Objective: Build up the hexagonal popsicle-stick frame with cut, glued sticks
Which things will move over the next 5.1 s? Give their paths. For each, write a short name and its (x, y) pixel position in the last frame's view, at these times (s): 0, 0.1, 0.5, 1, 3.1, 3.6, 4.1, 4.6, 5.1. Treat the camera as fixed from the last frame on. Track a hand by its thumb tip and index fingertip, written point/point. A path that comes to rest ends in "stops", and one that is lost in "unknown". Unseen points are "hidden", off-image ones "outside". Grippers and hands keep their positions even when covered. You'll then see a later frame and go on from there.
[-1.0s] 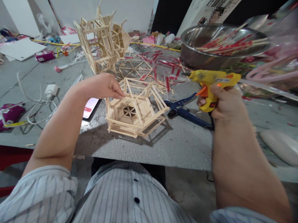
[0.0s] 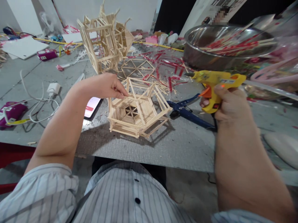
yellow hot glue gun: (217, 82) (218, 82) (218, 83) (218, 82) hidden (251, 110) (252, 115) (255, 120) (255, 120)
blue ratchet cutter: (182, 110) (182, 110) (182, 110) (182, 110) (182, 110) (182, 110) (182, 110) (183, 107) (207, 81)
hexagonal wooden stick frame: (137, 108) (137, 108) (137, 108) (137, 108) (137, 108) (131, 88) (127, 88) stops
short wooden stick piece: (131, 97) (131, 97) (135, 99) hidden (155, 142) (144, 118) (144, 119) (143, 115) (154, 112)
left hand: (127, 95)/(127, 93) (128, 96)/(128, 93) (131, 101)/(131, 104) (129, 102)/(132, 103) (154, 143)/(146, 148) (144, 119)/(136, 124) (144, 121)/(145, 122) (141, 116)/(138, 119) (155, 116)/(152, 99)

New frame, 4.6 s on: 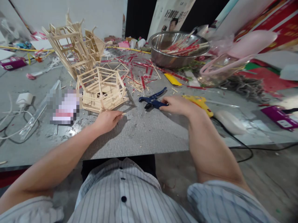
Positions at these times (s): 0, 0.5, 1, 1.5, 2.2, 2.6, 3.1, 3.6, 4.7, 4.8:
blue ratchet cutter: (155, 102) (161, 80) (155, 94) (156, 94) (138, 108) stops
short wooden stick piece: (123, 114) (129, 110) (133, 114) (129, 108) (130, 110) stops
left hand: (121, 116)/(120, 119) (130, 113)/(126, 99) (138, 115)/(131, 122) (131, 110)/(130, 114) (130, 112)/(132, 115) (129, 113)/(133, 113) stops
right hand: (160, 108)/(163, 108) (161, 99)/(164, 94) (150, 117)/(143, 106) (145, 108)/(141, 96) (141, 116)/(134, 105) (140, 116)/(134, 106) stops

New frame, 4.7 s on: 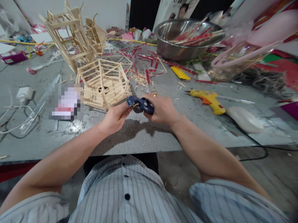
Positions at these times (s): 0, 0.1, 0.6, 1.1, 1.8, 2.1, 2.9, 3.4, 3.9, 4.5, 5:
left hand: (132, 109)/(137, 106) (132, 109)/(137, 107) (133, 109)/(135, 108) (132, 107)/(136, 106) (139, 111)/(129, 118) (136, 108)/(130, 114) (136, 110)/(134, 114) (138, 112)/(124, 117) (138, 109)/(131, 115) (137, 109)/(133, 114) (137, 114)/(124, 118)

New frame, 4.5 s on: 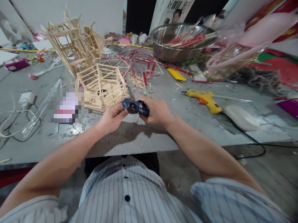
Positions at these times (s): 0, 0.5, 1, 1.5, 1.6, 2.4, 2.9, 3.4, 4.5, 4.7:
blue ratchet cutter: (137, 107) (138, 110) (137, 108) (136, 105) (136, 105) (138, 109) (137, 107) (137, 107) (143, 99) (145, 93)
left hand: (133, 110)/(131, 115) (134, 115)/(122, 119) (134, 112)/(128, 118) (132, 107)/(130, 111) (133, 108)/(131, 113) (136, 114)/(129, 119) (133, 108)/(129, 114) (135, 110)/(125, 117) (136, 108)/(130, 116) (135, 108)/(131, 113)
right hand: (140, 114)/(135, 103) (140, 116)/(134, 105) (142, 115)/(136, 107) (140, 113)/(135, 101) (140, 113)/(134, 102) (141, 116)/(136, 106) (141, 114)/(136, 105) (140, 114)/(134, 102) (143, 108)/(141, 99) (144, 102)/(145, 91)

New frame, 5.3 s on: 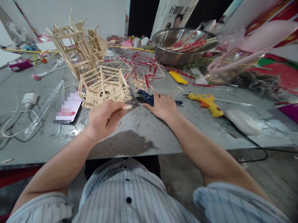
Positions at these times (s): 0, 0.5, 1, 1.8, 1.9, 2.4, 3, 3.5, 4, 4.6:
blue ratchet cutter: (147, 98) (158, 95) stops
hexagonal wooden stick frame: (103, 89) (103, 90) (110, 94) (112, 103) stops
short wooden stick piece: (128, 107) (76, 72) (88, 83) (126, 82) (126, 82) (126, 82) (126, 81) (126, 81) (126, 81) (118, 69)
left hand: (124, 108)/(124, 110) (75, 78)/(76, 80) (87, 89)/(88, 92) (118, 91)/(117, 88) (118, 90)/(118, 88) (119, 86)/(120, 86) (120, 86)/(120, 86) (120, 85)/(120, 86) (121, 86)/(121, 88) (118, 73)/(113, 77)
right hand: (143, 104)/(153, 96) (133, 105)/(128, 102) (132, 95)/(131, 93) (132, 86)/(127, 85) (132, 86)/(127, 86) (133, 85)/(128, 86) (133, 86)/(128, 86) (133, 86)/(129, 86) (133, 86)/(128, 86) (133, 85)/(130, 84)

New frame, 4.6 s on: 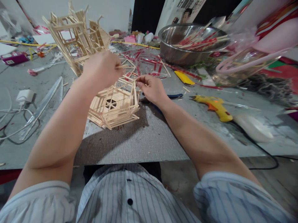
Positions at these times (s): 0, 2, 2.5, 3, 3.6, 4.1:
short wooden stick piece: (123, 66) (109, 91) stops
left hand: (123, 70)/(116, 75) (107, 94)/(105, 99) (108, 94)/(104, 100) (107, 95)/(106, 100) stops

